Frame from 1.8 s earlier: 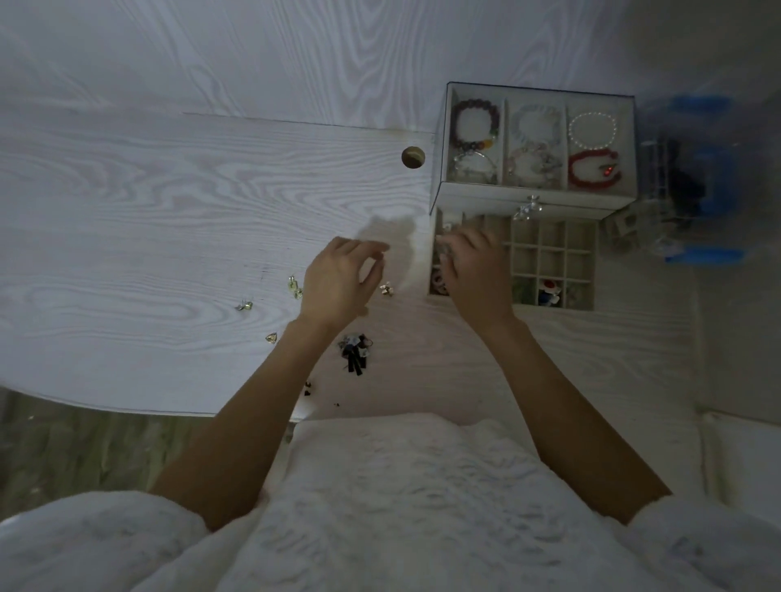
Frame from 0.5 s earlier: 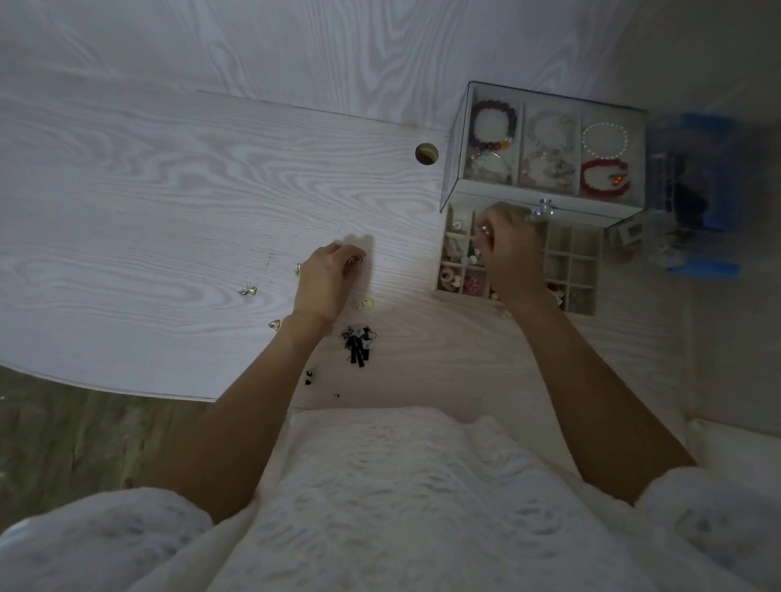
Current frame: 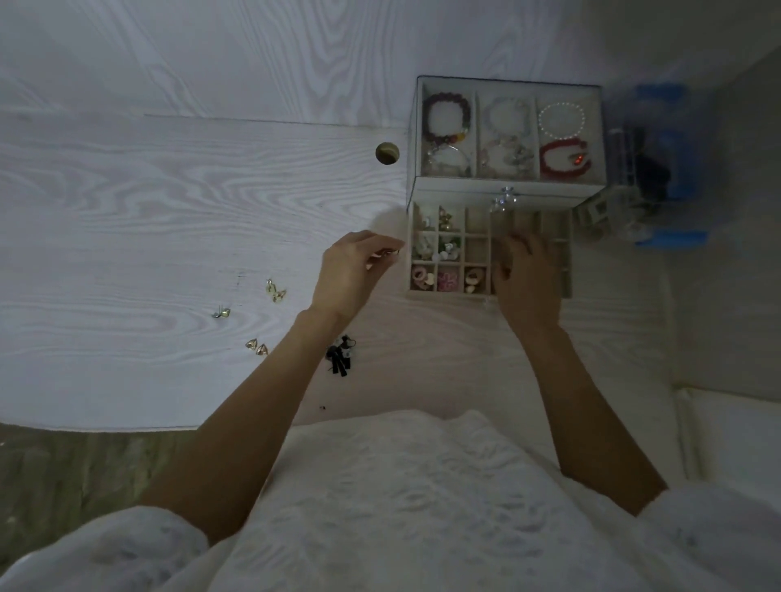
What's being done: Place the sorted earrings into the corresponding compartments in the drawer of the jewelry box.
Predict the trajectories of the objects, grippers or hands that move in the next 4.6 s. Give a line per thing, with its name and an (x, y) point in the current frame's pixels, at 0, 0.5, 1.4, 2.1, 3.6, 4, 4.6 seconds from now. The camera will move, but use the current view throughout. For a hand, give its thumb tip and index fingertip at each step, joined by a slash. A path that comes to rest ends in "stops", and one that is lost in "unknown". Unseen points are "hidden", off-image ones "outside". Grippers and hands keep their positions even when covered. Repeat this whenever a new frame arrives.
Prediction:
small gold stud earrings: (394, 251) (470, 249) stops
black tassel earring: (334, 358) (334, 358) (334, 358) (349, 358) (501, 244) (500, 249) (498, 252)
black tassel earring: (345, 353) (342, 353) (337, 354) (405, 352) (509, 246) (506, 244) (504, 252)
left hand: (393, 255)/(399, 245) (474, 252)/(482, 243) (296, 393)/(278, 365) (339, 355)/(343, 350) (501, 251)/(506, 237) (486, 261)/(496, 248) (486, 258)/(491, 246)
right hand: (502, 259)/(506, 241) (508, 278)/(524, 249) (336, 360)/(319, 332) (405, 342)/(403, 334) (521, 256)/(516, 238) (516, 252)/(509, 248) (522, 255)/(508, 249)

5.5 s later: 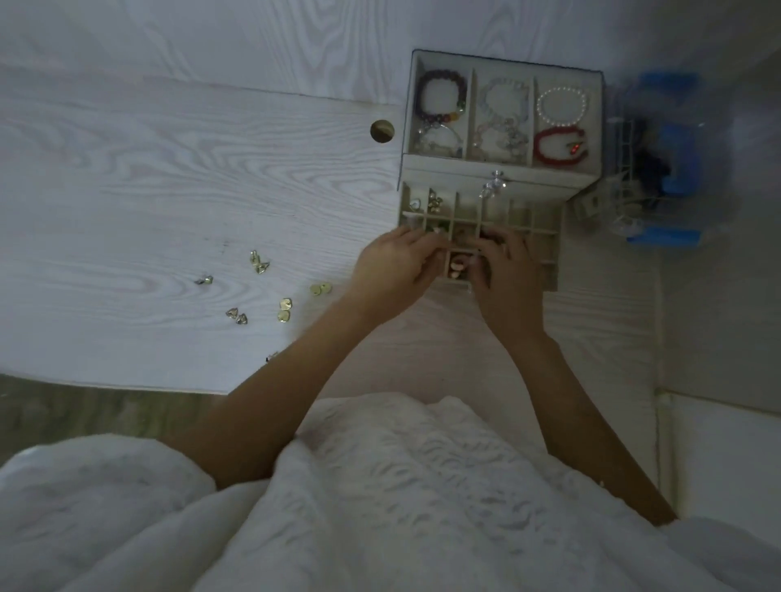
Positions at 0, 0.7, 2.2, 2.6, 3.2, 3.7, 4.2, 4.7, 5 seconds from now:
round gold earrings: (321, 288) (315, 292) (319, 294) (423, 253) (477, 211) (473, 211) (469, 210) stops
square gold earrings: (284, 309) (289, 300) (291, 300) (305, 292) (434, 213) (492, 206) (492, 210) stops
left hand: (436, 252)/(441, 247) (287, 305)/(293, 300) (289, 298)/(292, 300) (305, 296)/(304, 297) (440, 216)/(434, 214) (493, 215)/(489, 219) (501, 222)/(495, 221) (256, 327)/(265, 310) (276, 373)/(258, 349)
right hand: (481, 255)/(475, 240) (319, 294)/(311, 287) (320, 295)/(324, 300) (421, 255)/(420, 249) (477, 210)/(475, 206) (512, 253)/(528, 231) (514, 253)/(520, 230) (357, 338)/(343, 329) (304, 350)/(288, 334)

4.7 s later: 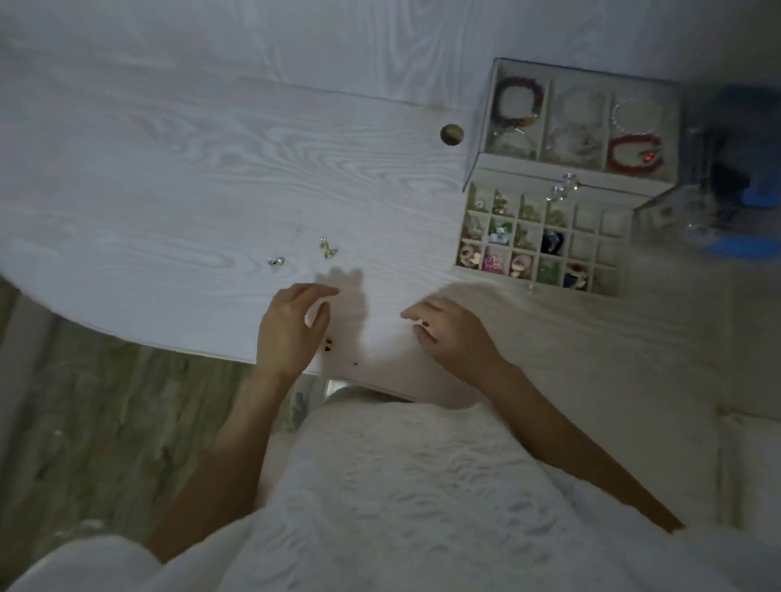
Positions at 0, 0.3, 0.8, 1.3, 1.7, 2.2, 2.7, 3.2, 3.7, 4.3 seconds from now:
small black stud earrings: (328, 344) (328, 344) (309, 338) (308, 330) (323, 316) (402, 284) (572, 227) (589, 214) (584, 222) (584, 222)
gold heart earrings: (301, 295) (301, 295) (301, 295) (330, 298) (381, 292) (572, 265) (582, 250) stops
left hand: (325, 305)/(334, 291) (337, 352)/(322, 329) (311, 342)/(319, 340) (307, 333)/(315, 330) (330, 319)/(331, 312) (407, 291)/(411, 286) (577, 225)/(582, 222) (568, 239)/(581, 226) (386, 262)/(387, 247) (282, 268)/(282, 257)
right hand: (418, 324)/(404, 316) (364, 333)/(350, 318) (305, 303)/(289, 285) (333, 296)/(333, 292) (404, 317)/(390, 310) (565, 275)/(568, 266) (588, 261)/(591, 251) (588, 275)/(594, 259) (485, 267)/(476, 260) (326, 255)/(322, 243)

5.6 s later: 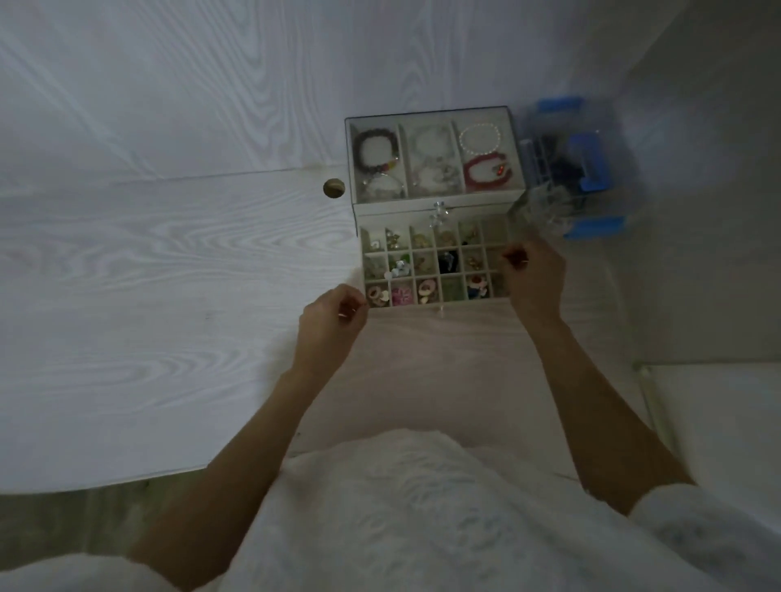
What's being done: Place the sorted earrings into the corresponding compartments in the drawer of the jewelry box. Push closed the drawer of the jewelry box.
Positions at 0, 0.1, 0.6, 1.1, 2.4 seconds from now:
jewelry box drawer with compartments: (437, 262) (437, 262) (437, 262) (437, 262) (431, 222)
small silver earrings: (354, 309) (391, 289) (488, 221) (503, 230) hidden
left hand: (362, 308)/(361, 306) (392, 294)/(391, 289) (482, 232)/(486, 223) (498, 255)/(496, 252) (369, 228)/(354, 207)
right hand: (503, 260)/(504, 258) (501, 259)/(502, 258) (509, 282)/(513, 263) (505, 294)/(518, 265) (422, 261)/(433, 235)

